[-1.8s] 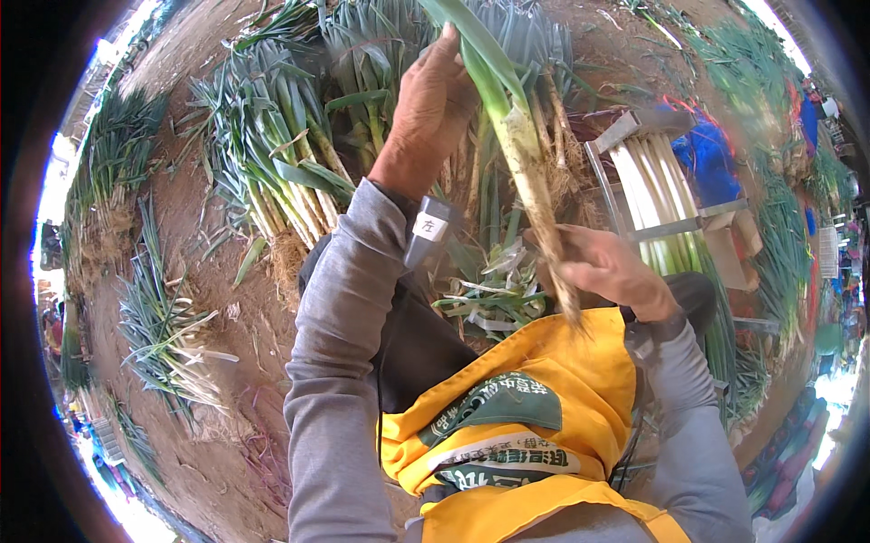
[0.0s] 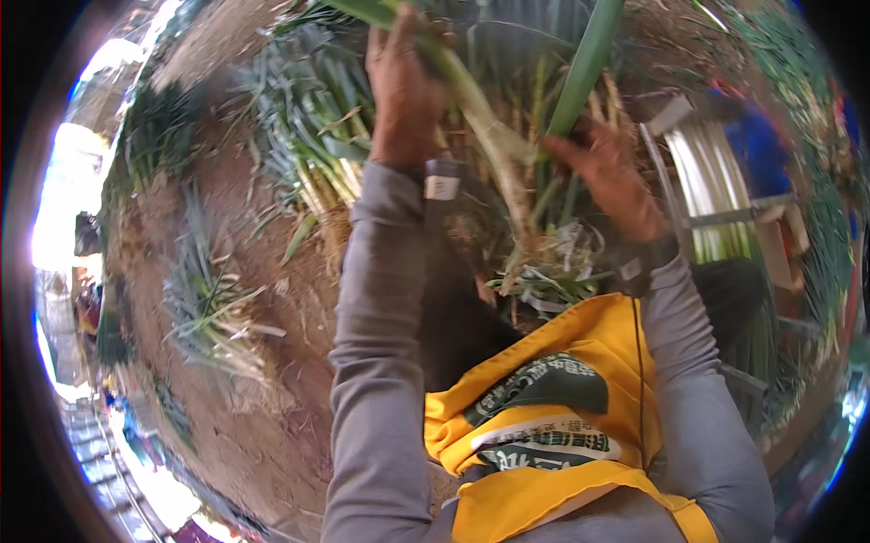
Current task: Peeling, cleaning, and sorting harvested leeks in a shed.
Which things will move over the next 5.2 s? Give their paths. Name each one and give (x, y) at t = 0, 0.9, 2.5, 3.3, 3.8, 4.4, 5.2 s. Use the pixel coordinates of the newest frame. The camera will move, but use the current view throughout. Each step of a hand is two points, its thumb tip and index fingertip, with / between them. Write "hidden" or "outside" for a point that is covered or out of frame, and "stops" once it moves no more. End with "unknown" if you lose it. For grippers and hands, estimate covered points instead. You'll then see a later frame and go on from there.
long leek with green leaves: (462, 87) (531, 79) (474, 79) (426, 77) (450, 66) (438, 75) (452, 80)
left hand: (418, 12)/(412, 3) (500, 9)/(516, 6) (451, 7)/outside (378, 26)/(390, 21) (389, 27)/(393, 16) (404, 16)/(414, 13) (391, 11)/(405, 2)
right hand: (547, 148)/(544, 132) (551, 120)/(550, 117) (582, 275)/(580, 259) (574, 264)/(574, 260) (511, 154)/(512, 132) (515, 164)/(515, 150) (515, 183)/(524, 183)

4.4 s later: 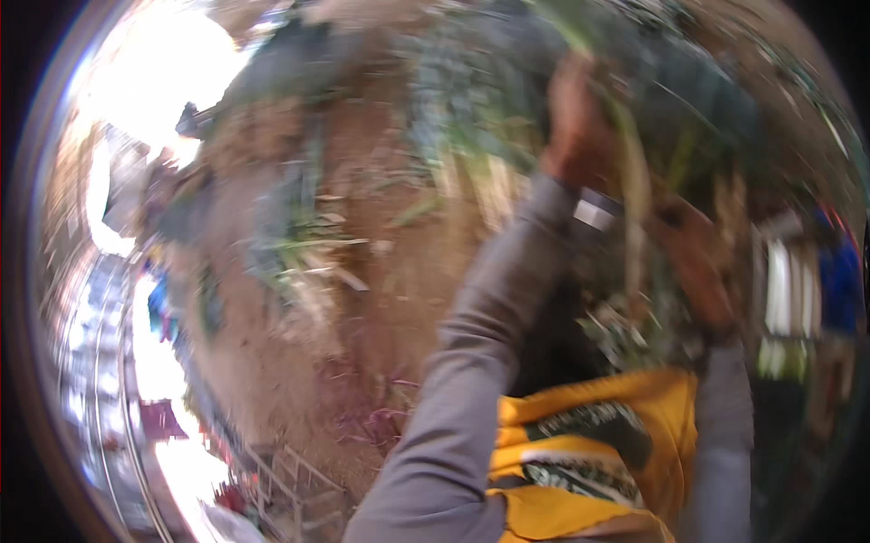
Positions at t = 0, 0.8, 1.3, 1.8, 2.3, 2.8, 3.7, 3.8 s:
long leek with green leaves: (625, 129) (636, 138) (642, 136) (667, 155) (668, 163) (672, 164) (626, 144) (629, 143)
left hand: (616, 69)/(622, 68) (609, 60)/(617, 56) (632, 77)/(633, 67) (674, 103)/(649, 86) (669, 100)/(663, 91) (665, 98)/(670, 97) (582, 46)/(591, 48) (585, 45)/(594, 47)
right hand: (657, 227)/(659, 215) (651, 242)/(655, 246) (674, 211)/(673, 207) (673, 190)/(676, 182) (671, 185)/(681, 186) (675, 183)/(679, 180) (670, 289)/(678, 289) (668, 301)/(675, 301)

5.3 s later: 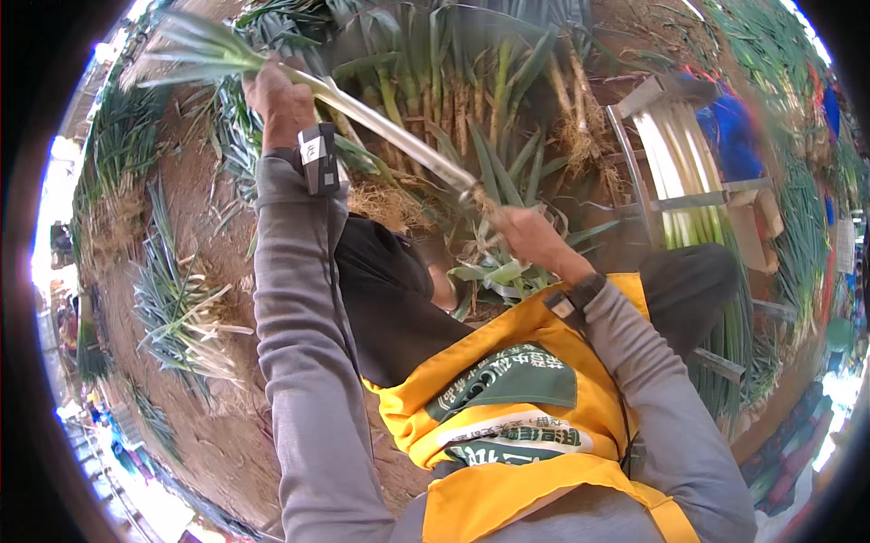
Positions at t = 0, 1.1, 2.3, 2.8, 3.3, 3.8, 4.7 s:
long leek with green leaves: (347, 105) (423, 85) (394, 82) (380, 93) (401, 77) (404, 72) (389, 86)
left hand: (303, 48)/(288, 44) outside (362, 42)/(354, 20) (334, 50)/(335, 37) (340, 49)/(338, 33) (368, 49)/(370, 33) (307, 21)/(317, 26)
right hand: (511, 224)/(511, 224) (527, 157)/(514, 164) (494, 185)/(497, 177) (522, 228)/(525, 216) (497, 156)/(503, 141) (517, 148)/(521, 141) (571, 173)/(574, 157)

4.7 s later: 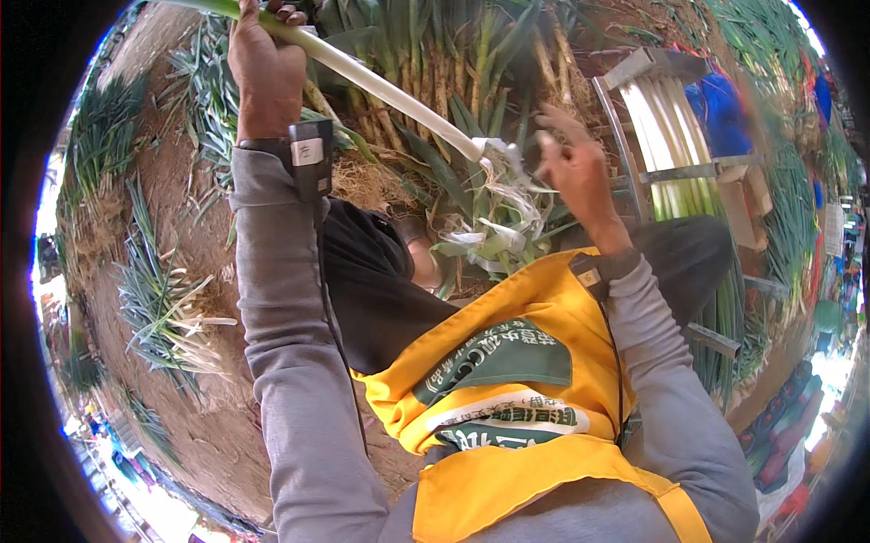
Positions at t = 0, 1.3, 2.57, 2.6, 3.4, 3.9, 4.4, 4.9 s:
long leek with green leaves: (340, 62) (391, 34) (716, 202) (708, 203) (707, 174) (711, 160) stops
left hand: (248, 3)/(259, 8) (334, 9)/(345, 10) (492, 28)/(501, 34) (490, 29)/(498, 35) (546, 68)/(548, 78) (529, 32)/(533, 42) (408, 26)/(428, 28) (399, 57)/(425, 54)
right hand: (544, 140)/(545, 123) (495, 77)/(480, 75) (716, 235)/(722, 239) (713, 232)/(720, 236) (710, 193)/(716, 195) (737, 174)/(739, 171) (517, 150)/(536, 143) (493, 213)/(512, 175)

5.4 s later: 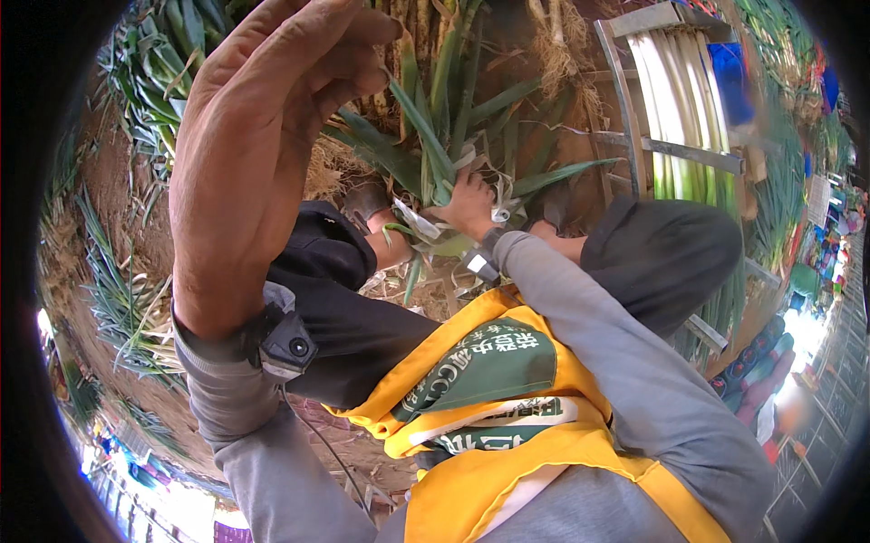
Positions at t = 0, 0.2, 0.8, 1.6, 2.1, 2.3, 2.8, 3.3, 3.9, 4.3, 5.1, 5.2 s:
bunch of leek leaves and peelings: (455, 201) (458, 189) (489, 180) (479, 180) (520, 125) (554, 86) (495, 159) hidden hidden hidden hidden hidden
leek with dirty outer skin: hidden hidden hidden hidden hidden hidden hidden hidden (469, 71) (480, 48) (620, 126) (616, 123)
left hand: outside outside outside outside outside outside (257, 46)/(308, 17) (165, 68)/(188, 45) outside outside outside outside
right hand: (425, 212)/(467, 165) (447, 193)/(475, 164) (482, 167)/(528, 150) (473, 177)/(497, 152) (528, 103)/(530, 97) (559, 66)/(573, 42) (501, 144)/(501, 143) unknown

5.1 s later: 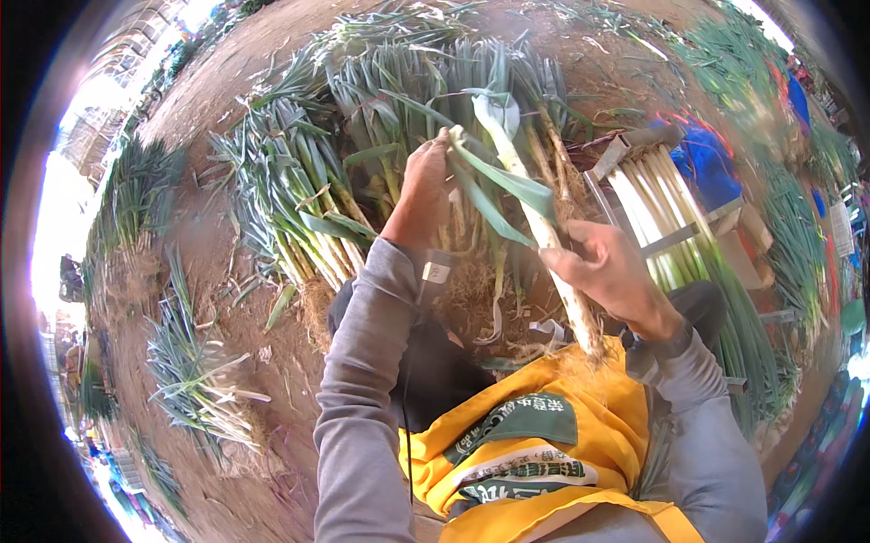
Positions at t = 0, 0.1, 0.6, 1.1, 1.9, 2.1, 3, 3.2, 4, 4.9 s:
leek with dirty outer skin: (533, 210) (531, 210) (449, 182) (476, 164) (477, 150) (427, 164) (417, 170) (421, 168) (430, 179) (455, 201)
left hand: (443, 131)/(458, 137) (435, 131)/(430, 131) (406, 128)/(419, 128) (458, 127)/(472, 121) (463, 100)/(465, 95) (391, 94)/(398, 90) (364, 100)/(386, 90) (369, 97)/(390, 90) (366, 109)/(399, 101) (416, 102)/(445, 100)
right hand: (548, 252)/(555, 264) (552, 264)/(546, 259) (518, 271)/(517, 254) (478, 160)/(480, 133) (500, 187)/(506, 179) (497, 237)/(501, 237) (498, 276)/(498, 269) (507, 279)/(508, 272) (453, 201)/(459, 198) (462, 219)/(470, 235)

